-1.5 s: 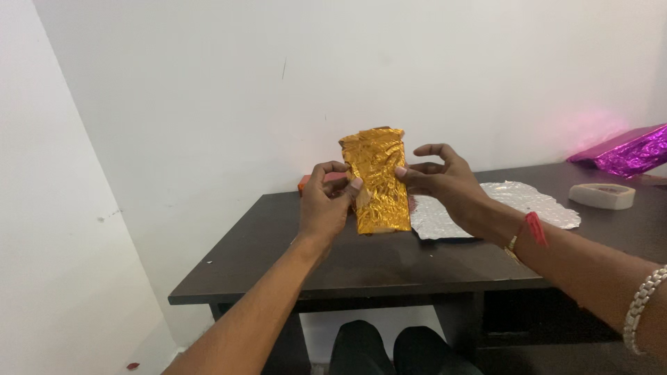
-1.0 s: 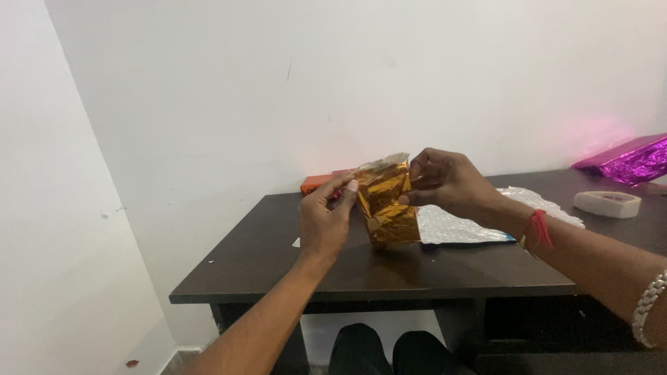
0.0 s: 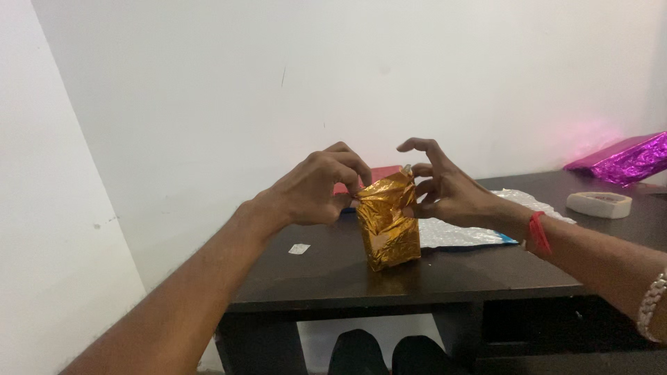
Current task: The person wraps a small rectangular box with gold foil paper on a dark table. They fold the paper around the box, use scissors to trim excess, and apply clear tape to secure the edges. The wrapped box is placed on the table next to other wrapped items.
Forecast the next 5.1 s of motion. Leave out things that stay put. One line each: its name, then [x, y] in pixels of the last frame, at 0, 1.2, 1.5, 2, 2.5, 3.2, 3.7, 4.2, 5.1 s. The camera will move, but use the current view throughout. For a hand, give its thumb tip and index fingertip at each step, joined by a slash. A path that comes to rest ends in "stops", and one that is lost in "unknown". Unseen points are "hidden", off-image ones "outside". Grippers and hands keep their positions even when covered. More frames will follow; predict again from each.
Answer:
left hand: [349, 205]/[353, 206] [361, 203]/[357, 190] [365, 202]/[360, 188] [363, 208]/[368, 192] [362, 203]/[365, 191] [366, 192]/[371, 191] [356, 209]/[367, 194] [357, 204]/[355, 194] [386, 211]/[367, 201]
right hand: [405, 209]/[400, 152] [404, 197]/[399, 192] [406, 195]/[399, 189] [406, 194]/[394, 188] [405, 198]/[393, 179] [409, 197]/[393, 185] [407, 201]/[393, 193] [403, 204]/[394, 197] [415, 206]/[422, 199]

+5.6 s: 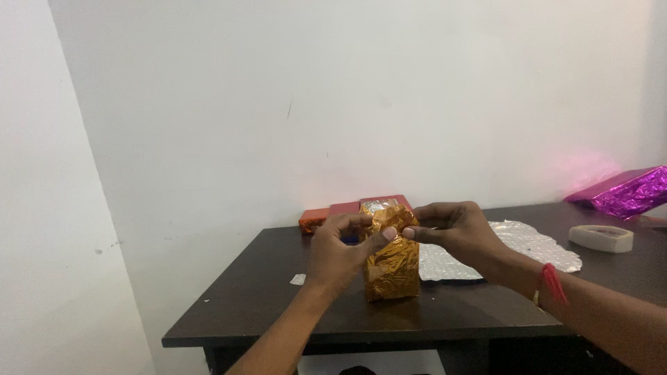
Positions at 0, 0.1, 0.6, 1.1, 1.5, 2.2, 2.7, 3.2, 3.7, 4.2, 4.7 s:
gold foil-wrapped box: [391, 253] [391, 254] [391, 253] [390, 251] [387, 238] [376, 262] [376, 262] [377, 243] [346, 241] stops
blue-handled scissors: hidden hidden hidden hidden hidden hidden [502, 259] [498, 262] [426, 289] [413, 265] [416, 258]
small piece of clear tape: [298, 279] [298, 279] [298, 279] [298, 279] [303, 277] [307, 275] [317, 257] [408, 269] [360, 247] [357, 252] [362, 254]
left hand: [392, 237]/[370, 227] [395, 237]/[373, 225] [389, 229]/[366, 217] [386, 233]/[363, 226] [371, 217]/[359, 200] [310, 280]/[284, 254] [317, 262]/[316, 250] [409, 270]/[409, 270] [364, 252]/[372, 261] [361, 253]/[368, 256] [361, 258]/[366, 257]
right hand: [410, 234]/[409, 223] [410, 234]/[407, 222] [407, 233]/[408, 214] [409, 232]/[410, 221] [399, 216]/[404, 195] [432, 231]/[448, 215] [512, 262]/[523, 257] [501, 261]/[518, 261] [436, 289]/[441, 284] [421, 265]/[422, 278] [425, 259]/[422, 270]

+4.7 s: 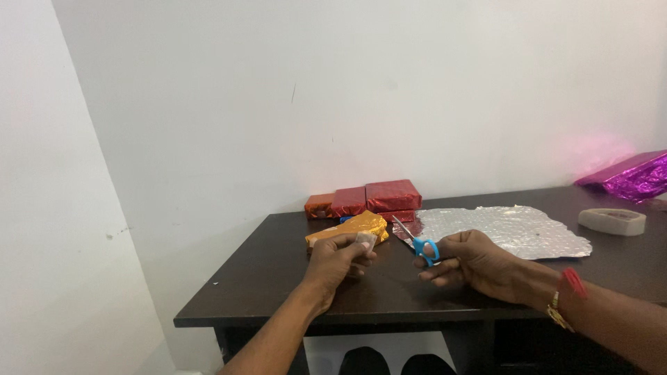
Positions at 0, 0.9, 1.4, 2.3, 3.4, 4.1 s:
blue-handled scissors: [419, 244] [418, 259] [415, 260] [420, 257] [417, 264] [416, 271]
small piece of clear tape: [366, 241] [367, 246] [377, 241] [384, 250] [389, 254] [395, 268]
left hand: [365, 245]/[370, 244] [362, 241]/[372, 235] [372, 243]/[371, 234] [383, 256]/[385, 241] [385, 262]/[389, 247] [389, 275]/[394, 255]
right hand: [429, 245]/[426, 256] [407, 264]/[427, 266] [404, 265]/[428, 268] [409, 263]/[431, 270] [411, 270]/[430, 272] [407, 277]/[425, 279]

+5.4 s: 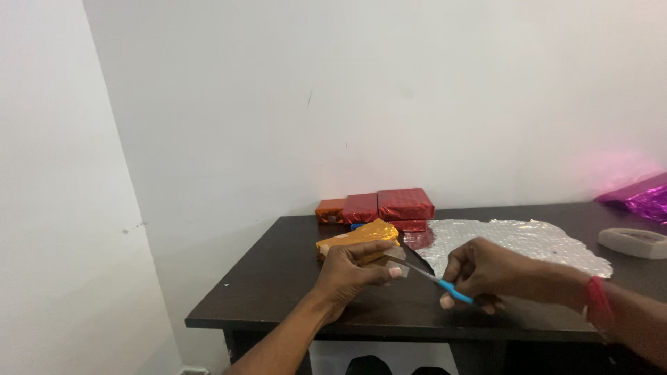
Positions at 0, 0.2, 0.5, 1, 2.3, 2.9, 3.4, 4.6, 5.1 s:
blue-handled scissors: [440, 282] [491, 258] [535, 249] [522, 258] [429, 272] [434, 268] stops
left hand: [396, 275]/[393, 249] [388, 275]/[382, 251] [396, 274]/[383, 256] [390, 264]/[387, 249] [392, 246]/[388, 250] [395, 249]/[397, 243] [400, 252]/[401, 242] [400, 256]/[399, 236] [402, 263]/[403, 239]
right hand: [446, 303]/[456, 296] [491, 272]/[512, 266] [528, 261]/[551, 270] [518, 273]/[542, 274] [413, 271]/[440, 281] [420, 264]/[444, 273] [420, 266]/[445, 274] [423, 267]/[454, 265] [424, 270]/[449, 269]

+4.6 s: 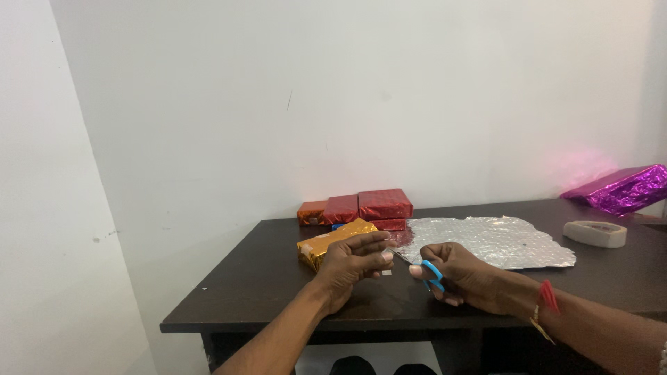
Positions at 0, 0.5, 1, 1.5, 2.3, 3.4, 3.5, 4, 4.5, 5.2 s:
blue-handled scissors: [425, 270] [426, 270] [427, 271] [424, 273] [427, 266] [439, 251] [437, 256] [429, 266] [423, 268] [487, 267]
small piece of clear tape: [390, 251] [391, 255] [390, 259] [392, 268] [393, 256] [381, 257] [381, 251] [377, 276] stops
left hand: [388, 256]/[387, 237] [390, 263]/[392, 240] [391, 267]/[394, 244] [393, 275]/[397, 251] [390, 267]/[392, 241] [377, 257]/[385, 246] [376, 254]/[381, 246] [384, 255]/[383, 243] [362, 236]/[362, 233] [368, 246]/[373, 243]
right hand: [412, 268]/[441, 265] [413, 270]/[437, 268] [414, 272]/[434, 266] [412, 276]/[442, 263] [420, 270]/[442, 257] [427, 251]/[455, 248] [426, 258]/[453, 255] [441, 278]/[453, 266] [433, 287]/[449, 269] [488, 277]/[503, 266]

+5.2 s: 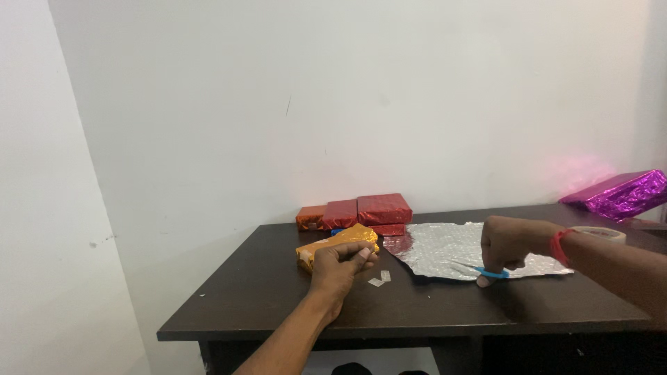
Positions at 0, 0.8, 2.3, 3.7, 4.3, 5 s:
gold foil-wrapped box: [336, 243] [336, 243] [335, 250] [367, 253] [371, 256] [375, 252]
blue-handled scissors: [485, 271] hidden [500, 272] stops
left hand: [366, 250]/[372, 247] [386, 255]/[376, 233] [339, 253]/[319, 245] [369, 250]/[335, 235] [360, 244]/[340, 228] [358, 242]/[343, 219]
right hand: [486, 281]/[501, 270] [402, 257]/[399, 260] [419, 265]/[414, 258] [397, 235]/[390, 229] [397, 240]/[388, 235] [398, 233]/[392, 227]

